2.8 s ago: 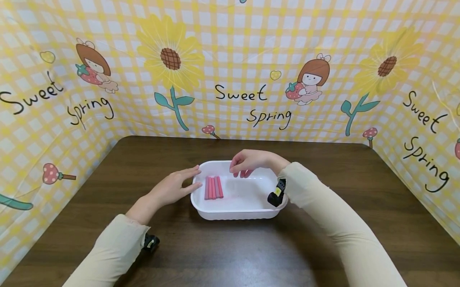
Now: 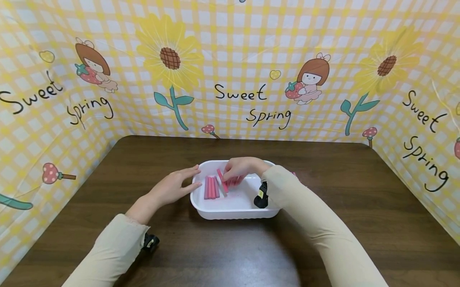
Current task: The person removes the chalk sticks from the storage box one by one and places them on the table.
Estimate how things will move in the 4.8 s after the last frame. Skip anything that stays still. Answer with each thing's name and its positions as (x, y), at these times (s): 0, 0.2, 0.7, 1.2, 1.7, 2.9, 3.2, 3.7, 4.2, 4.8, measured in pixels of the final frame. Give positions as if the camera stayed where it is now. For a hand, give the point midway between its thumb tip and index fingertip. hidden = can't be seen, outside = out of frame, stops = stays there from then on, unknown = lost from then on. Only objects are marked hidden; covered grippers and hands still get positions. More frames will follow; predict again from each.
dark pink chalk stick: (222, 180) (224, 178) (229, 172) (237, 170) (245, 169) (266, 167) (274, 166) (288, 169) (299, 174) (303, 177)
right hand: (216, 181) (217, 178) (222, 172) (230, 170) (237, 170) (259, 167) (267, 167) (280, 169) (291, 173) (295, 176)

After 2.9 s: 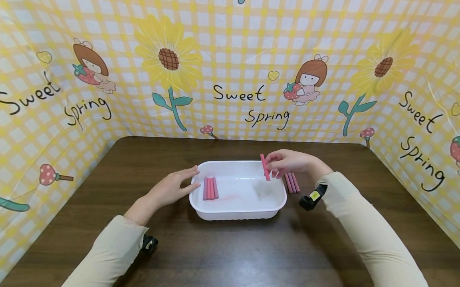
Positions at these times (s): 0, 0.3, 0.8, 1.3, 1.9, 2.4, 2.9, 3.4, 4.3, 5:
dark pink chalk stick: (265, 167) (273, 167) (286, 169) (298, 174) (301, 177) (300, 180) stops
right hand: (257, 168) (266, 168) (279, 170) (289, 174) (293, 177) (292, 180) (292, 181) (291, 175) (269, 166) (242, 169)

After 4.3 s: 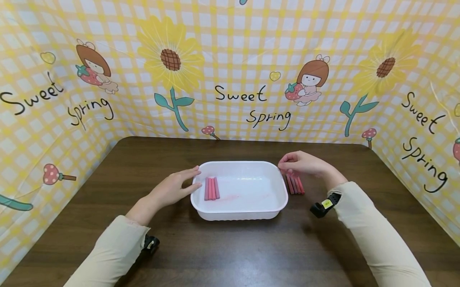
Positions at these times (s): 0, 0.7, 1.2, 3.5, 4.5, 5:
mauve chalk stick: (216, 188) (216, 188) (216, 188) (218, 187) (229, 174) (237, 169)
right hand: (271, 166) (243, 169) (226, 173) (212, 186) (221, 174) (229, 169)

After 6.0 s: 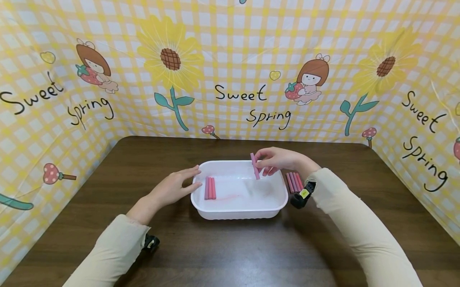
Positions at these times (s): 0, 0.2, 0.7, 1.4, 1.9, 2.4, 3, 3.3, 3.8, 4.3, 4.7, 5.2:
mauve chalk stick: (255, 166) (259, 165) (272, 165) (288, 168) (298, 172) (304, 176) (305, 181) stops
right hand: (246, 164) (251, 164) (264, 164) (280, 167) (290, 170) (294, 174) (295, 179) (296, 179) (285, 169) (261, 166) (238, 171) (218, 176)

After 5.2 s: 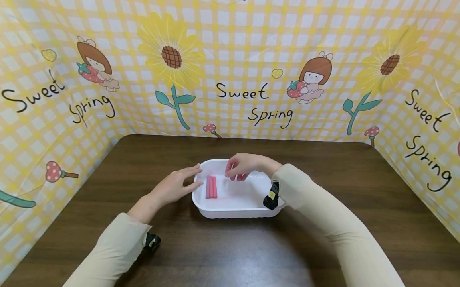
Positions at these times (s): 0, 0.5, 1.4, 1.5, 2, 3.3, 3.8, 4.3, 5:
pink chalk stick: (215, 187) (215, 187) (214, 187) (215, 187) (219, 182) (240, 166) (252, 164) (262, 164) (276, 164)
right hand: (219, 175) (211, 177) (209, 187) (209, 187) (213, 183) (231, 167) (244, 164) (253, 164) (267, 164)

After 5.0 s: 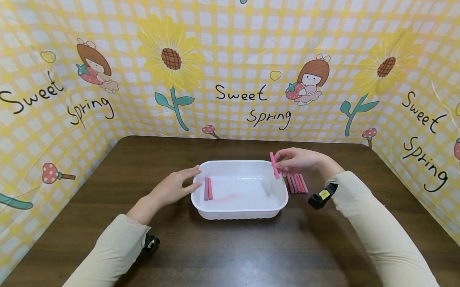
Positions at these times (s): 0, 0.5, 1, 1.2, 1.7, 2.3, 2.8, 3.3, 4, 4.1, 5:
pink chalk stick: (275, 165) (286, 168) (299, 171) (303, 173) (309, 177) (307, 181) stops
right hand: (266, 165) (278, 167) (291, 171) (295, 172) (299, 176) (299, 180) (297, 173) (280, 164) (249, 165) (242, 167) (211, 174)

